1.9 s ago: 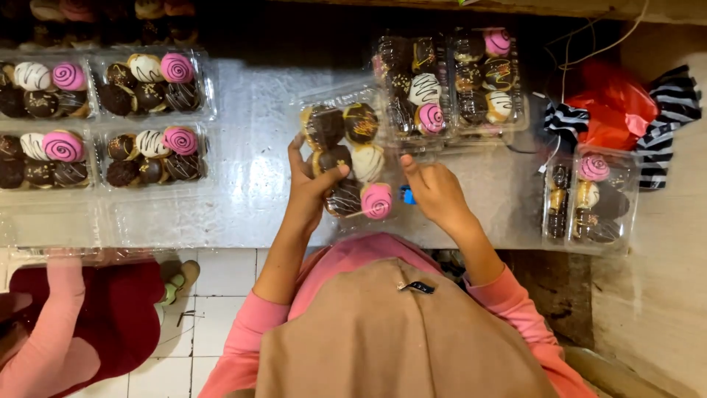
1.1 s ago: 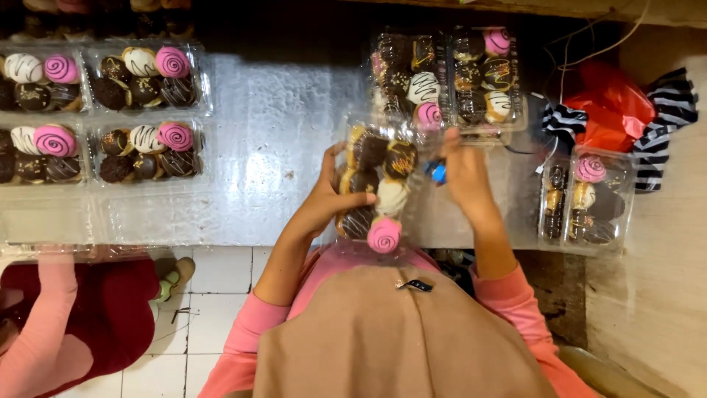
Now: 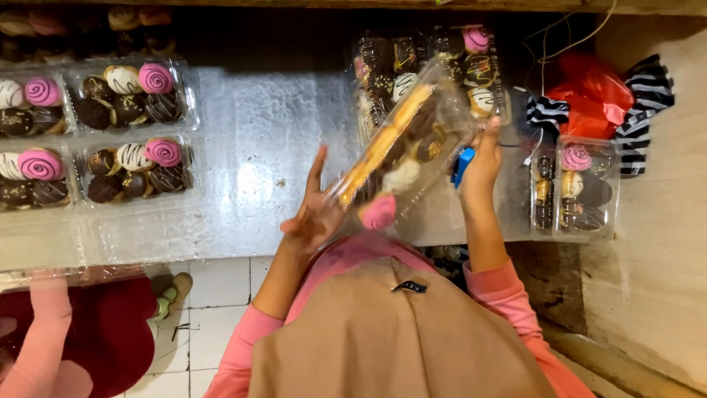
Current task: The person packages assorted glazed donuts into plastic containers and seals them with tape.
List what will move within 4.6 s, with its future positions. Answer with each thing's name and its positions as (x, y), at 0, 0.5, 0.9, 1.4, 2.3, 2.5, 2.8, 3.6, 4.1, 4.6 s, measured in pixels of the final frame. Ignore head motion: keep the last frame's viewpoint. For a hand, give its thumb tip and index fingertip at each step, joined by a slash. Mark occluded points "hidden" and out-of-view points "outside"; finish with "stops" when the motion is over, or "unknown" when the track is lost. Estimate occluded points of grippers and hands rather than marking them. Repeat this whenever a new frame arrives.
clear plastic box of six donuts: (400, 149) (346, 137) (334, 192) (346, 204) (366, 203) (367, 205) (369, 202) (287, 152) (318, 112) (318, 112)
small blue stapler: (462, 166) (453, 177) (419, 192) (396, 238) (422, 173) (426, 169) (425, 169) (432, 182) (415, 205) (396, 209)
left hand: (284, 223)/(326, 146) (297, 181)/(274, 117) (273, 169)/(315, 114) (256, 177)/(320, 131) (356, 183)/(343, 151) (363, 187)/(347, 149) (358, 190)/(349, 152) (275, 164)/(260, 143) (291, 122)/(273, 114) (179, 237)/(162, 254)
right hand: (497, 121)/(464, 143) (495, 131)/(438, 158) (424, 154)/(410, 179) (385, 208)/(406, 231) (436, 141)/(424, 162) (435, 129)/(438, 166) (437, 133)/(426, 166) (455, 149)/(425, 174) (425, 173)/(407, 201) (397, 179)/(390, 208)

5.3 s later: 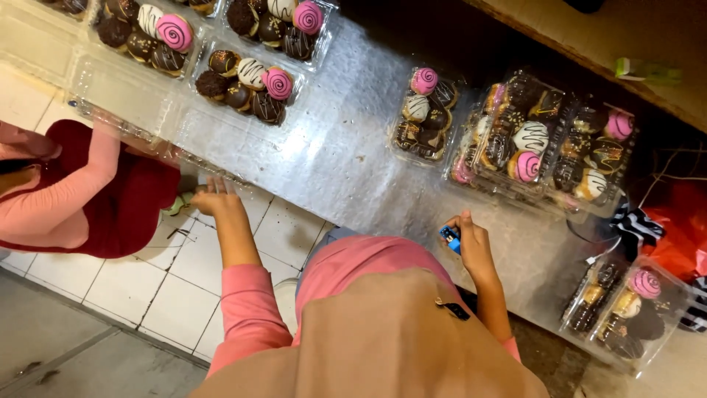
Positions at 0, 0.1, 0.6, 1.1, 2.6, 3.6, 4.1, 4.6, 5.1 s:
clear plastic box of six donuts: (244, 86) (244, 85) (251, 85) (269, 123) (453, 195) (495, 200) (487, 204) (470, 193) (468, 243)
small blue stapler: (451, 238) (450, 236) (451, 238) (443, 240) (488, 229) (552, 221) (552, 228) (512, 244) (508, 251)
left hand: (194, 195)/(197, 191) (192, 188)/(194, 179) (256, 99)/(264, 103) (282, 127)/(280, 124) (429, 227)/(434, 178) (423, 230)/(447, 175) (423, 234)/(443, 186) (396, 201)/(419, 168) (419, 210)/(444, 188)
right hand: (466, 211)/(445, 235) (466, 210)/(444, 233) (466, 212)/(445, 235) (460, 212)/(436, 235) (517, 203)/(494, 232) (610, 203)/(565, 215) (614, 214)/(565, 229) (589, 232)/(512, 192) (536, 239)/(486, 209)

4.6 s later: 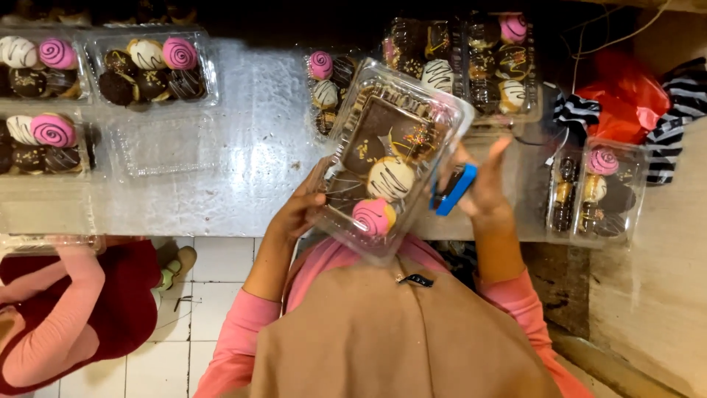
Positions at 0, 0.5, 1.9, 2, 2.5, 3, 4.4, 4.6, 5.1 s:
clear plastic box of six donuts: (391, 160) (412, 207) (408, 209) (405, 209) (403, 212) (404, 213) (413, 137) (435, 139) (433, 143)
small blue stapler: (454, 189) (456, 195) (451, 219) (448, 220) (445, 225) (445, 230) (500, 188) (510, 173) (512, 157)
left hand: (324, 201)/(340, 156) (338, 205)/(363, 168) (376, 121)/(406, 131) (374, 125)/(402, 129) (368, 136)/(395, 130) (375, 194)/(377, 143) (368, 209)/(338, 133) (384, 223)/(355, 149) (396, 227)/(370, 157)
right hand: (513, 148)/(435, 140) (472, 175)/(423, 163) (449, 189)/(418, 187) (451, 191)/(419, 183) (448, 192)/(419, 193) (448, 196)/(423, 197) (590, 159)/(492, 161) (587, 132)/(509, 148) (570, 132)/(549, 113)

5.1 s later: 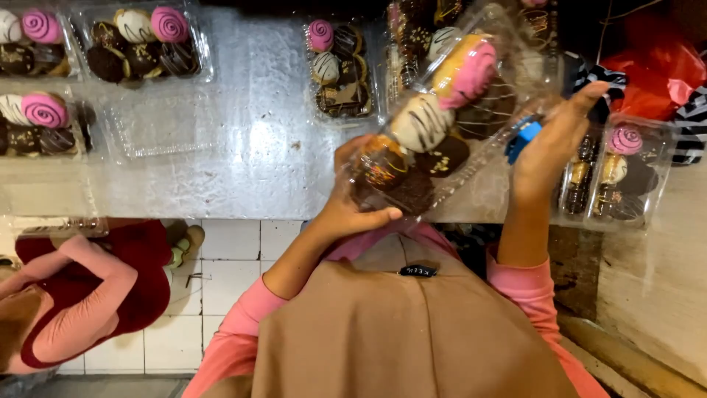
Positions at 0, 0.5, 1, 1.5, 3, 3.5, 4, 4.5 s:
clear plastic box of six donuts: (436, 124) (392, 90) (332, 84) (335, 59) (323, 61) stops
clear plastic box of six donuts: (143, 44) (143, 44) (143, 44) (143, 44) (147, 66) (197, 90) (363, 90) (416, 137)
small blue stapler: (524, 138) (426, 178) (405, 172) (401, 190) (401, 202) (401, 204) (439, 165) (443, 182)
left hand: (396, 212)/(369, 138) (391, 187)/(333, 133) (355, 169)/(302, 141) (330, 98)/(310, 78) (163, 63)/(170, 69) (220, 125)/(217, 104) (353, 161)/(331, 101) (390, 182)/(372, 126)
right hand: (591, 111)/(568, 89) (456, 137)/(432, 177) (431, 134)/(405, 162) (414, 155)/(390, 188) (407, 171)/(393, 198) (404, 170)/(393, 203) (465, 127)/(429, 155) (455, 145)/(454, 181)

